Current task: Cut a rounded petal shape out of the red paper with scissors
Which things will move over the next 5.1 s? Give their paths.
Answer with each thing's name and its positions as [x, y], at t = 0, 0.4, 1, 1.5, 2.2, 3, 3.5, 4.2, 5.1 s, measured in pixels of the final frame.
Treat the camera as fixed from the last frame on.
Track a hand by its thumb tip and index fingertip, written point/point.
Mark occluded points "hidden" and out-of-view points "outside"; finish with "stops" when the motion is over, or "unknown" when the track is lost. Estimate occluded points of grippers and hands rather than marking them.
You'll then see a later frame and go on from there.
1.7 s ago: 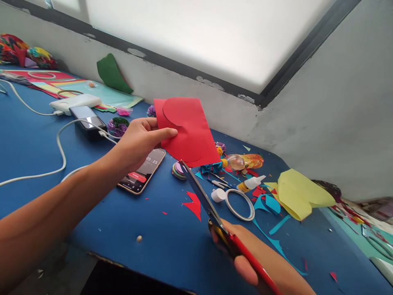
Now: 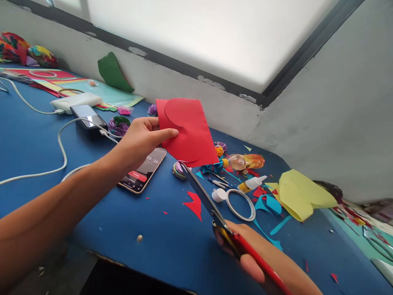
red paper sheet: [186, 133] [191, 142] [193, 147] [191, 148] [193, 148] [193, 144] [196, 151] [199, 155] [199, 157]
left hand: [180, 131]/[180, 126] [185, 140]/[185, 138] [187, 145]/[188, 144] [187, 146]/[189, 142] [188, 148]/[193, 142] [189, 145]/[191, 138] [191, 151]/[194, 146] [192, 155]/[195, 149] [195, 160]/[201, 155]

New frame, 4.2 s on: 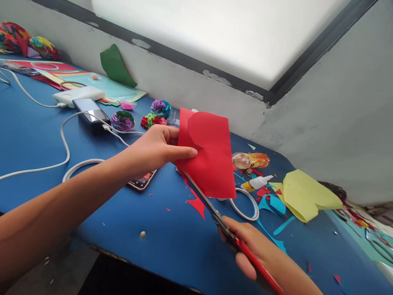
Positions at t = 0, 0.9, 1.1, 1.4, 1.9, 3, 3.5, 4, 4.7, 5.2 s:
red paper sheet: [206, 152] [207, 155] [207, 145] [207, 131] [200, 105] [196, 250] [209, 202] [204, 169] [202, 171] [201, 173]
large scissors with red and yellow handles: [227, 231] [225, 232] [226, 229] [226, 230] hidden [235, 209] [252, 201] [240, 202] [243, 205] [243, 205]
left hand: [199, 152]/[202, 146] [202, 158]/[209, 152] [200, 147]/[205, 141] [199, 133]/[197, 128] [191, 121]/[190, 120] [220, 231]/[215, 229] [220, 195]/[212, 193] [213, 165]/[203, 163] [213, 159]/[199, 168] [211, 157]/[196, 170]
right hand: [224, 245]/[231, 247] [230, 245]/[230, 249] [235, 252]/[233, 247] [237, 253]/[229, 248] unknown

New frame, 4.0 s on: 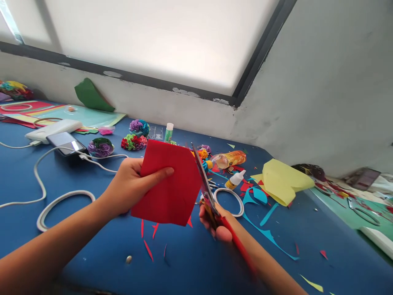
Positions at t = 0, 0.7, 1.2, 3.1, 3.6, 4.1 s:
red paper sheet: [169, 183] [168, 185] [168, 187] [158, 187] [162, 170] [155, 165]
left hand: [176, 177]/[168, 177] [175, 172]/[167, 182] [174, 171]/[165, 184] [169, 175]/[164, 179] [166, 154]/[162, 155] [161, 150]/[156, 145]
right hand: [218, 230]/[201, 217] [228, 230]/[204, 217] [224, 223]/[208, 220] [220, 226]/[210, 222] unknown

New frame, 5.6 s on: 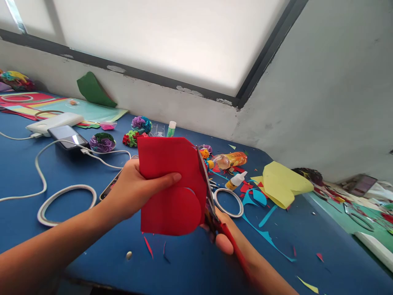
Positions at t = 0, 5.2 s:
large scissors with red and yellow handles: [213, 212] [217, 205]
right hand: [194, 216]/[191, 219] [202, 215]/[200, 213]

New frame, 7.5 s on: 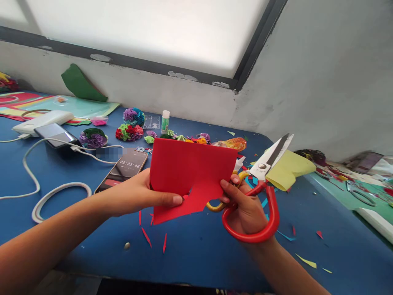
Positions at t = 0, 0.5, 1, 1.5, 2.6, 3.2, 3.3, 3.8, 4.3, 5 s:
red paper sheet: [190, 175] [209, 155] [204, 158] [193, 161] [159, 126] [159, 128] [159, 134] [159, 134] [158, 132] [162, 138]
large scissors with red and yellow handles: [257, 176] [274, 180] [270, 179] [263, 178] [211, 200] [211, 202] [211, 202] [209, 203] stops
left hand: [184, 198]/[187, 188] [181, 189]/[196, 171] [194, 207]/[203, 193] [186, 188]/[178, 195] [152, 147]/[145, 167] [155, 150]/[145, 169] [156, 150]/[146, 170] [156, 152]/[145, 171] [156, 152]/[146, 170] [160, 159]/[149, 173]
right hand: [219, 179]/[235, 183] [230, 174]/[247, 181] [226, 177]/[245, 183] [217, 181]/[237, 185] [200, 218]/[202, 214] [202, 224]/[204, 216] [201, 225]/[202, 214] [230, 234]/[205, 218] [228, 239]/[203, 219] [228, 241]/[205, 222]

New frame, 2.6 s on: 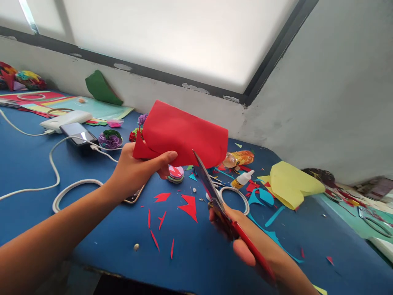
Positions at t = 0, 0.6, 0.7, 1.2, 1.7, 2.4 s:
red paper sheet: [183, 135] [182, 136] [182, 142] [182, 142] [180, 140] [183, 146]
left hand: [175, 153]/[167, 171] [177, 156]/[167, 173] [178, 157]/[168, 174] [177, 158]/[167, 175] [176, 158]/[167, 174] [180, 165]/[169, 176]
right hand: [212, 226]/[213, 223] [215, 232]/[215, 224] [213, 232]/[213, 223] [248, 243]/[215, 227] [245, 248]/[214, 228] [245, 250]/[215, 231]

